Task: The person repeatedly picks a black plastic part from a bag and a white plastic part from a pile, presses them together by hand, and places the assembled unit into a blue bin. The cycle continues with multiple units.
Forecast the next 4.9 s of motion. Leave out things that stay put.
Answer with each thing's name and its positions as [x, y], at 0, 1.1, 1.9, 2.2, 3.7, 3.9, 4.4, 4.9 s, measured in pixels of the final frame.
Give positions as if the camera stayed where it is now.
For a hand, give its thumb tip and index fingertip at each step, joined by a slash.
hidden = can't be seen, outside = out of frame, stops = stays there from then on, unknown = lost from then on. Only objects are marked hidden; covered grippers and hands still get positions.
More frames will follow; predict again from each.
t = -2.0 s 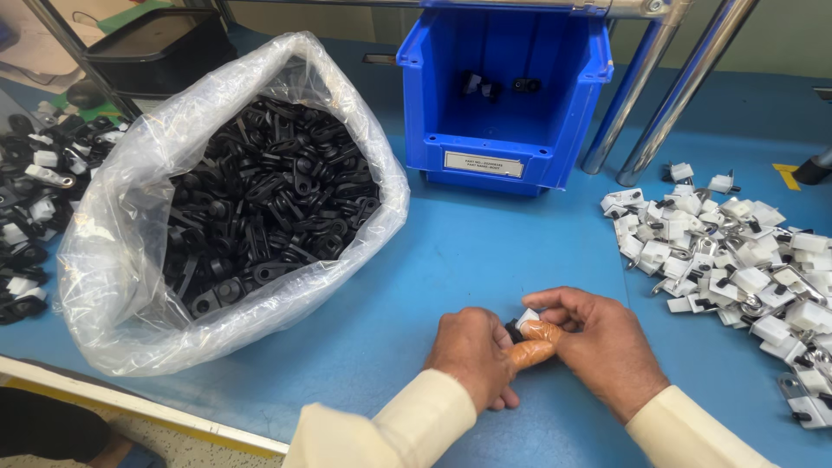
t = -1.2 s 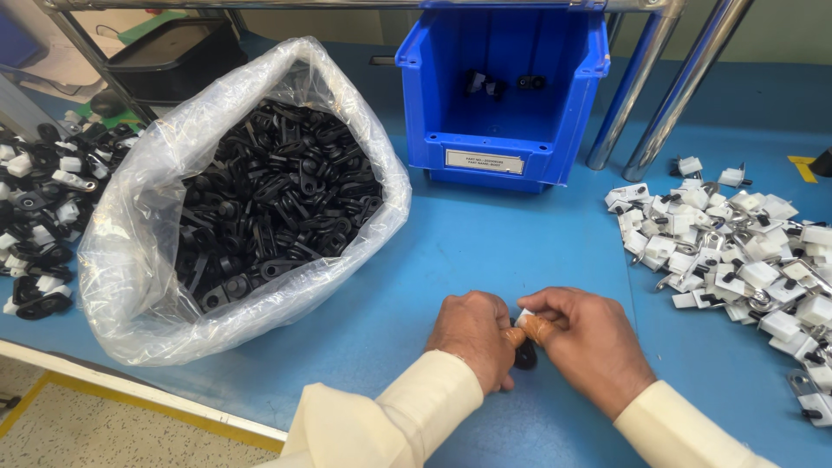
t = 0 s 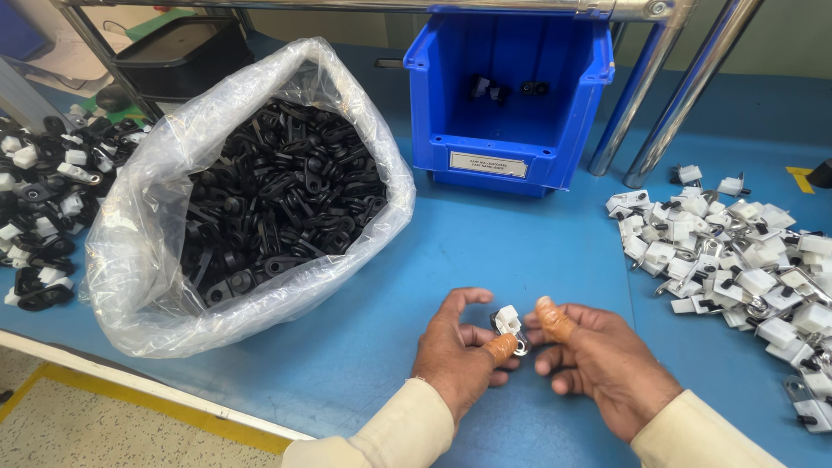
black plastic part: [501, 328] [518, 334] [521, 333] [543, 335] [566, 331] [570, 335] [565, 342] [563, 340]
white plastic part with metal tab: [508, 321] [506, 328] [518, 325] [526, 328] [564, 342] [568, 342] [564, 351] [563, 348]
left hand: [507, 343]/[493, 304] [516, 344]/[507, 314] [528, 345]/[510, 321] [536, 346]/[517, 326] [574, 348]/[556, 342] [571, 353]/[557, 345] [572, 360]/[553, 354] [574, 358]/[555, 352]
right hand: [540, 302]/[533, 333] [542, 348]/[538, 341] [543, 341]/[538, 348] [570, 346]/[556, 335] [594, 321]/[583, 329] [603, 305]/[582, 329] [593, 310]/[573, 326] [589, 317]/[578, 328]

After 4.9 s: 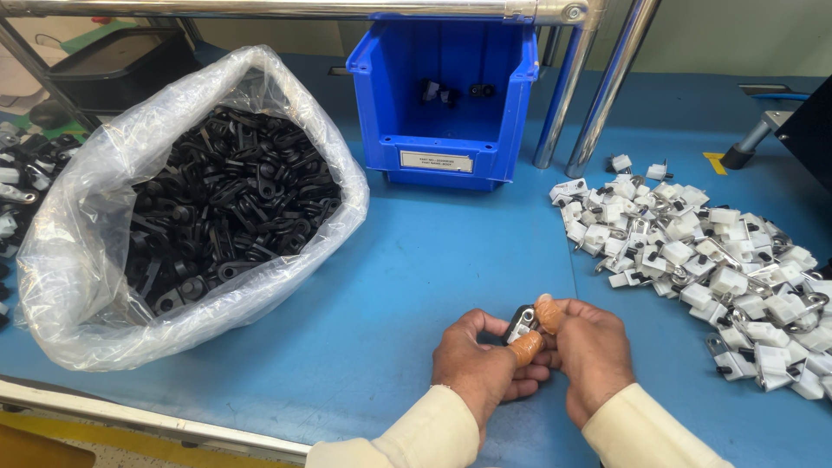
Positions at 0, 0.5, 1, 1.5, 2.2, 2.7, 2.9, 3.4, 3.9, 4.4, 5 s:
black plastic part: [520, 322] [520, 314] [516, 308] [513, 310] [528, 319] [500, 322] [482, 319] [453, 86] stops
white plastic part with metal tab: [520, 330] [520, 322] [514, 313] [511, 313] [531, 320] [503, 321] [486, 312] [452, 91] stops
left hand: [532, 339]/[515, 336] [531, 327]/[517, 334] [519, 314]/[516, 326] [514, 313]/[522, 323] [531, 355]/[509, 313] [491, 340]/[487, 320] [467, 353]/[452, 287] [338, 281]/[330, 253] [301, 247]/[297, 222] [312, 249]/[293, 214] [454, 305]/[422, 313]
right hand: [545, 300]/[536, 312] [537, 310]/[536, 325] [547, 295]/[532, 327] [553, 305]/[529, 325] [561, 314]/[546, 319] [527, 313]/[513, 315] [508, 301]/[497, 306] [508, 230]/[503, 227] [569, 309]/[567, 301] [605, 215]/[612, 190] [535, 283]/[531, 267]

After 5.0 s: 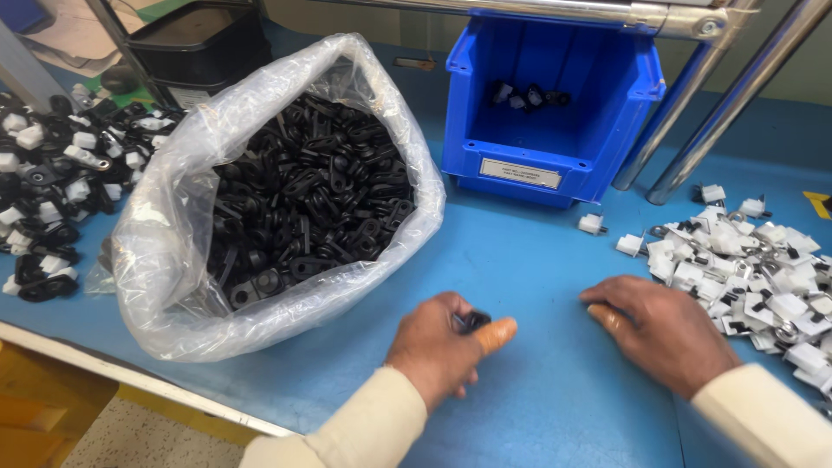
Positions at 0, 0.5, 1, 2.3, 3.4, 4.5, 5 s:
black plastic part: [471, 321] [497, 346] [500, 341] [565, 372] [547, 354] [552, 362] [546, 364]
white plastic part with metal tab: [591, 224] [589, 225] [613, 316] [578, 344] [558, 353] [553, 336] [549, 336]
left hand: [516, 328]/[478, 329] [506, 310]/[507, 336] [503, 340]/[498, 333] [551, 354]/[536, 358] [533, 352]/[523, 358] [543, 345]/[538, 365] [544, 353]/[520, 349]
right hand: [595, 312]/[590, 293] [584, 234]/[583, 213] [588, 322]/[605, 301] [575, 357]/[579, 341] [547, 364]/[555, 334] [553, 337]/[544, 324] [547, 336]/[543, 325]

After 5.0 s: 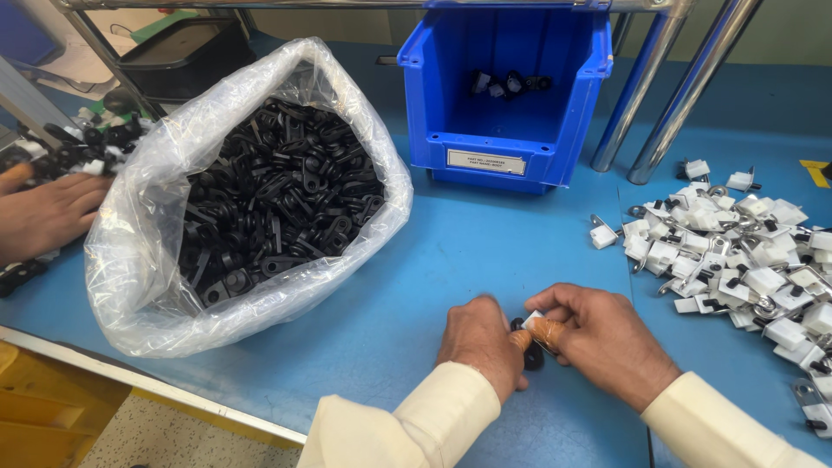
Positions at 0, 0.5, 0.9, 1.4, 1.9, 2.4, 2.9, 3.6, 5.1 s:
black plastic part: [529, 348] [534, 352] [528, 340] [521, 332] [525, 334] [534, 341] [518, 326] [515, 327] [539, 336]
white plastic part with metal tab: [533, 321] [534, 328] [534, 321] [528, 330] [525, 323] [524, 333] [519, 321] [519, 327] [533, 338]
left hand: [526, 337]/[504, 335] [523, 347]/[523, 329] [535, 335]/[513, 341] [541, 345]/[512, 340] [528, 346]/[517, 308] [532, 354]/[521, 323] [521, 342]/[512, 312] [533, 341]/[518, 321] [534, 341]/[531, 332]
right hand: [532, 321]/[530, 311] [536, 313]/[536, 326] [535, 312]/[534, 327] [531, 313]/[533, 326] [544, 312]/[549, 343] [565, 347]/[544, 326] [547, 337]/[537, 351] [549, 335]/[543, 339] [571, 307]/[552, 325]

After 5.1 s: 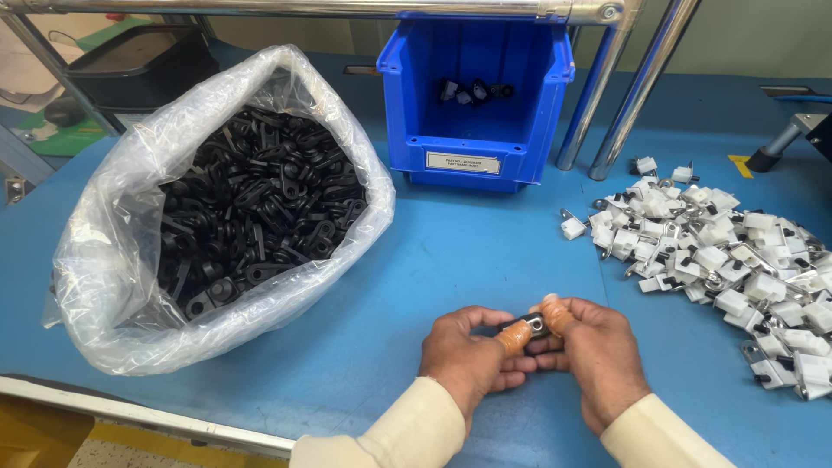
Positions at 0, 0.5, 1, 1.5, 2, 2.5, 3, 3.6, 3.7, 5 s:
black plastic part: [524, 326] [527, 316] [534, 310] [527, 302] [512, 306] [531, 314] [523, 338] [457, 118] [451, 97] [451, 97]
white plastic part with metal tab: [519, 329] [529, 319] [534, 311] [527, 303] [511, 303] [529, 314] [529, 331] [459, 121] [452, 101] [452, 101]
white plastic part with metal tab: [572, 227] [572, 227] [572, 227] [572, 227] [572, 227] [572, 227] [572, 227] [574, 226] [573, 233] [580, 295]
left hand: [517, 334]/[513, 326] [531, 326]/[519, 328] [527, 321]/[525, 322] [524, 304]/[522, 318] [510, 305]/[508, 316] [543, 326]/[517, 312] [532, 360]/[513, 344] [368, 274]/[372, 274] [326, 246]/[327, 244] [352, 256]/[337, 221]
right hand: [548, 298]/[532, 318] [548, 307]/[540, 316] [560, 298]/[544, 319] [548, 304]/[536, 326] [537, 336]/[523, 322] [552, 311]/[544, 307] [548, 317]/[534, 315] [565, 233]/[570, 211] [565, 239]/[567, 223] [580, 304]/[597, 290]

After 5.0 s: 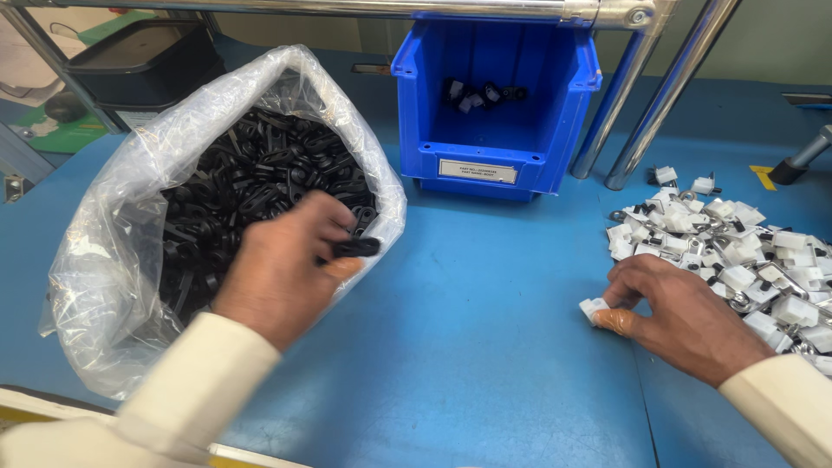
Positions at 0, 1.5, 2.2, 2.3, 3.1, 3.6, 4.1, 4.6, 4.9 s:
black plastic part: [354, 247] [550, 358] [555, 362] [554, 364] [529, 349] [530, 341] [530, 333] [537, 355] [537, 355]
white plastic part with metal tab: [594, 309] [592, 332] [568, 341] [564, 343] [541, 349] [541, 336] [538, 327] stops
left hand: [360, 265]/[345, 229] [549, 365]/[554, 328] [538, 346]/[528, 345] [532, 354]/[519, 362] [513, 337]/[519, 350] [524, 346]/[517, 334] [542, 348]/[517, 359] [522, 337]/[517, 339] [531, 343]/[516, 357]
right hand: [593, 317]/[610, 303] [590, 342]/[591, 332] [561, 347]/[569, 333] [557, 349]/[567, 334] [536, 359]/[544, 336] [535, 350]/[536, 311] [544, 327]/[533, 316] [536, 331]/[529, 311] [532, 323]/[531, 317]

